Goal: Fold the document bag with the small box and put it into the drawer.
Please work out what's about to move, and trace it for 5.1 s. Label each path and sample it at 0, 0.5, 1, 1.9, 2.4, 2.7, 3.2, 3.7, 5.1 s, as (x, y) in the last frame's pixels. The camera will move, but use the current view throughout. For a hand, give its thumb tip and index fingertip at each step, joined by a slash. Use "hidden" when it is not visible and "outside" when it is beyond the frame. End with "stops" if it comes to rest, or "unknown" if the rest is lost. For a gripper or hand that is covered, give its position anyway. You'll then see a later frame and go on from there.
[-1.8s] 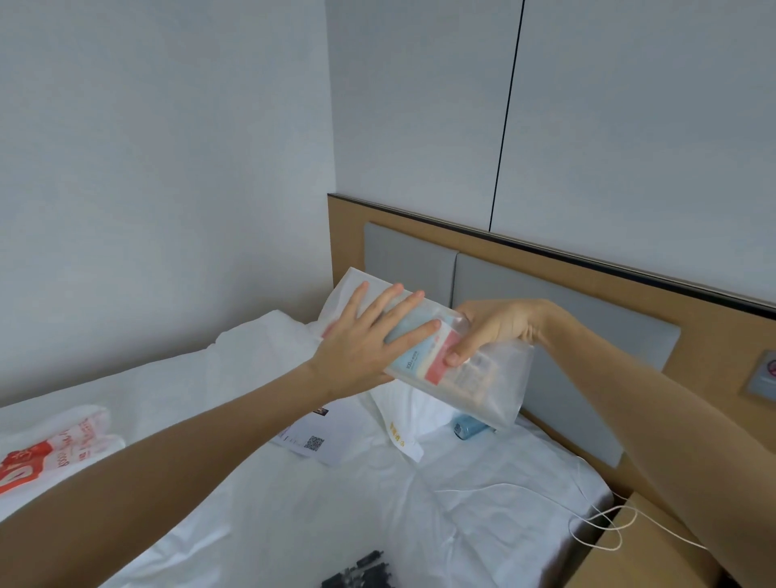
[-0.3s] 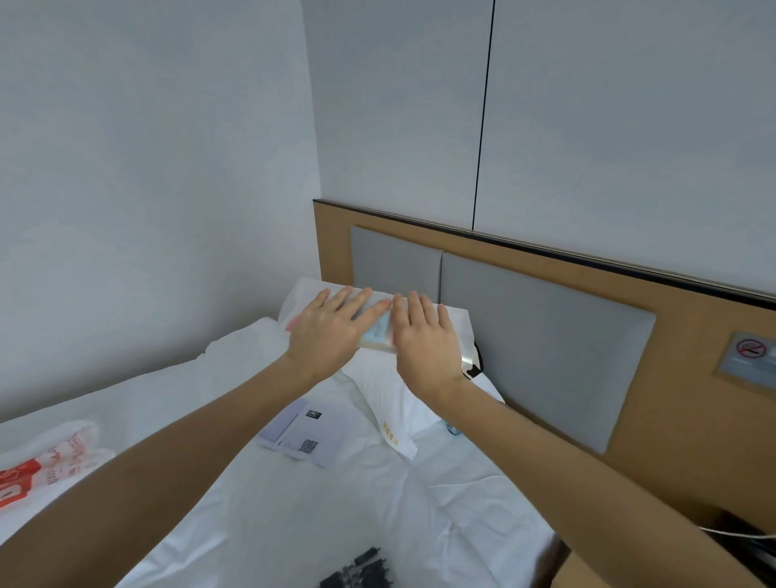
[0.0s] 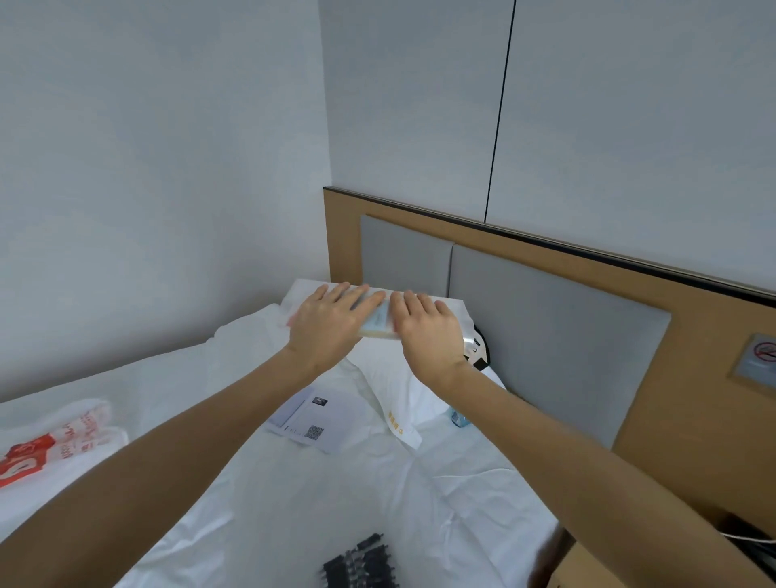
folded translucent document bag with small boxes: (381, 314) (340, 350) (295, 352) (312, 327) (333, 305) (342, 306) (354, 309) (323, 300) hidden
left hand: (344, 334)/(371, 297) (306, 375)/(305, 329) (232, 381)/(247, 351) (258, 343)/(227, 292) (310, 308)/(253, 278) (341, 298)/(352, 293) (359, 301)/(357, 289) (334, 286)/(303, 264) unknown
right hand: (425, 364)/(412, 315) (379, 362)/(380, 349) (327, 348)/(307, 325) (347, 334)/(335, 311) (352, 338)/(356, 313) (350, 344)/(349, 320) (360, 342)/(358, 316) (343, 362)/(348, 332) unknown

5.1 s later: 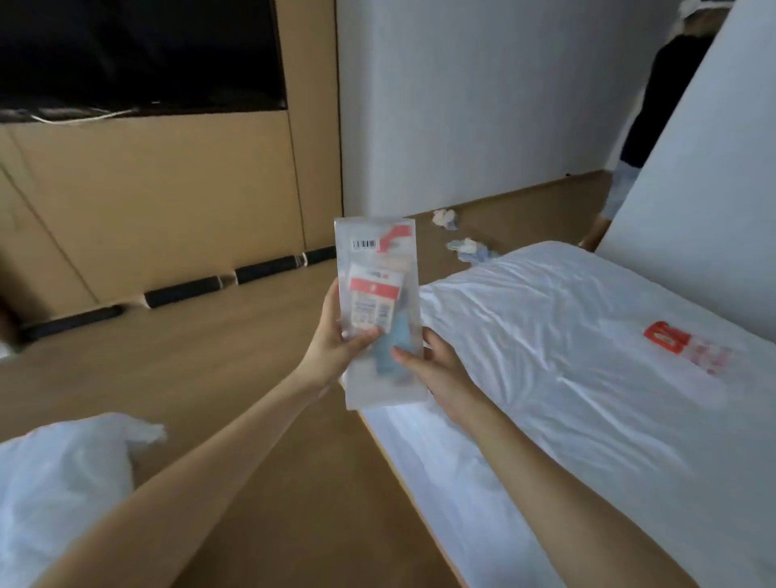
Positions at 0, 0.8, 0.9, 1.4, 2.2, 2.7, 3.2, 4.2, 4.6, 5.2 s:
folded translucent document bag with small boxes: (380, 313) (27, 235) (3, 227) outside outside outside outside outside outside outside
left hand: (379, 331)/(353, 278) (25, 244)/outside (3, 236)/outside outside outside outside outside outside outside outside
right hand: (390, 352)/(394, 335) (51, 245)/(56, 248) (34, 237)/(34, 240) outside outside outside outside outside outside outside

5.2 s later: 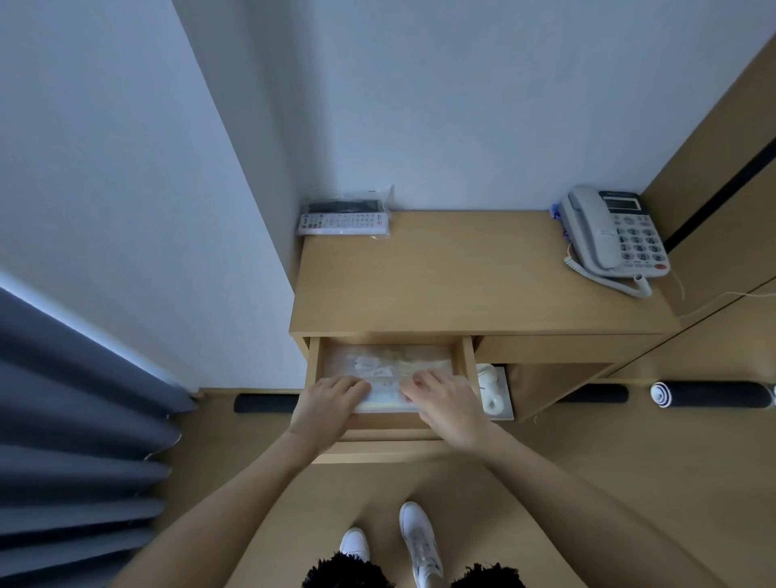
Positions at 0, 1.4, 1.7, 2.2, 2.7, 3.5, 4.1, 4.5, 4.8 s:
folded translucent document bag with small boxes: (387, 395) (390, 402) (390, 404) (387, 404) (384, 407) (387, 409) stops
left hand: (339, 441)/(360, 403) (342, 440)/(359, 405) (351, 433)/(365, 399) (371, 422)/(371, 389) (359, 417)/(367, 397) (350, 428)/(361, 400) (354, 415)/(367, 372) (353, 417)/(369, 368) (362, 400)/(371, 371)
right hand: (436, 403)/(414, 400) (409, 418)/(405, 391) (416, 412)/(407, 397) (415, 415)/(407, 400) (413, 424)/(406, 405) (426, 411)/(414, 396) (417, 404)/(409, 374) (417, 412)/(407, 366) (420, 402)/(408, 373)

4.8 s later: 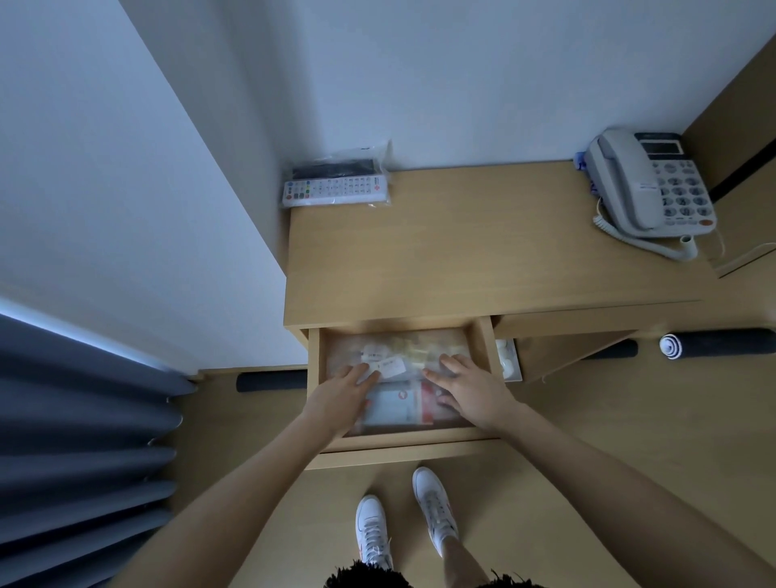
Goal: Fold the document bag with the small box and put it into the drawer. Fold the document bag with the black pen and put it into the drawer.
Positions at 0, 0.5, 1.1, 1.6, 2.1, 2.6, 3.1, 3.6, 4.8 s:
left hand: (372, 395)/(379, 360) (375, 398)/(377, 352) (368, 386)/(373, 343) (552, 345)/(562, 281) outside unknown
right hand: (436, 393)/(421, 361) (438, 385)/(422, 350) (440, 383)/(426, 348) (602, 375)/(629, 326) outside unknown

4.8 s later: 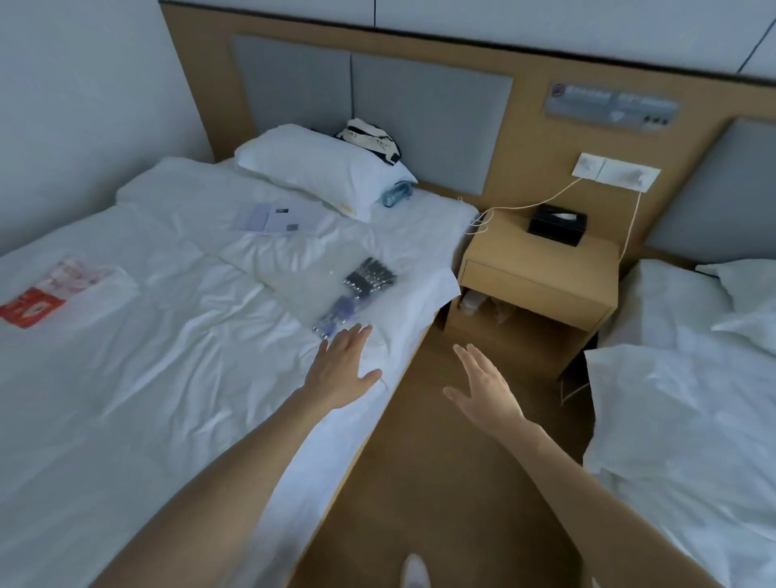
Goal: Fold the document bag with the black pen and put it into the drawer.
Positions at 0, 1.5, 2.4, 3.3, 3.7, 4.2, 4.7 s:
clear document bag with black pens: (333, 276) (333, 276) (333, 276) (339, 273) (328, 204) (315, 102) (340, 88)
left hand: (379, 366)/(366, 323) (351, 309)/(330, 300) (333, 315)/(310, 310) (301, 304)/(302, 286) (272, 214)/(278, 196) (244, 52)/(267, 37) (274, 35)/(293, 23)
right hand: (446, 386)/(459, 341) (373, 279)/(369, 262) (375, 282)/(375, 261) (374, 276)/(378, 262) (374, 219)/(371, 216) (364, 146)/(359, 159) (384, 132)/(377, 146)

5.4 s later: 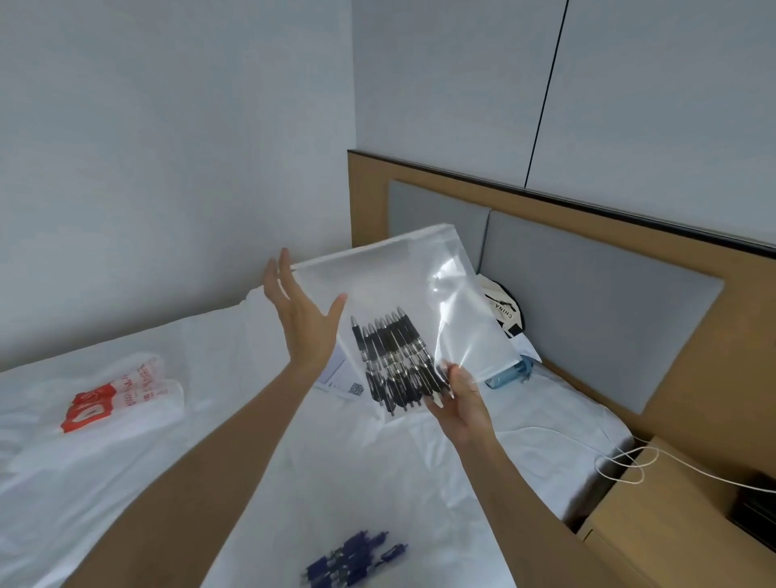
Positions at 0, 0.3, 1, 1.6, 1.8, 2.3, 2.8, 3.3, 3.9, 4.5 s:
clear document bag with black pens: (406, 315) (400, 298) (396, 266) (403, 280) (397, 271) (355, 258) (358, 264) (387, 246) (428, 264) (407, 272)
left hand: (344, 294)/(284, 252) (360, 326)/(305, 313) (320, 289)/(335, 313) (325, 304)/(337, 295) (321, 308)/(335, 294) (345, 325)/(360, 330) (384, 333)/(364, 330) (325, 301)/(351, 295) (368, 235)/(364, 247) (371, 222)/(365, 249)
right hand: (455, 368)/(445, 367) (453, 367)/(443, 366) (456, 363)/(455, 351) (459, 343)/(465, 350) (474, 324)/(480, 336) (450, 249)/(448, 259) (446, 240)/(444, 249) (472, 247)/(473, 251) (450, 348)/(444, 346) (423, 353)/(414, 348)

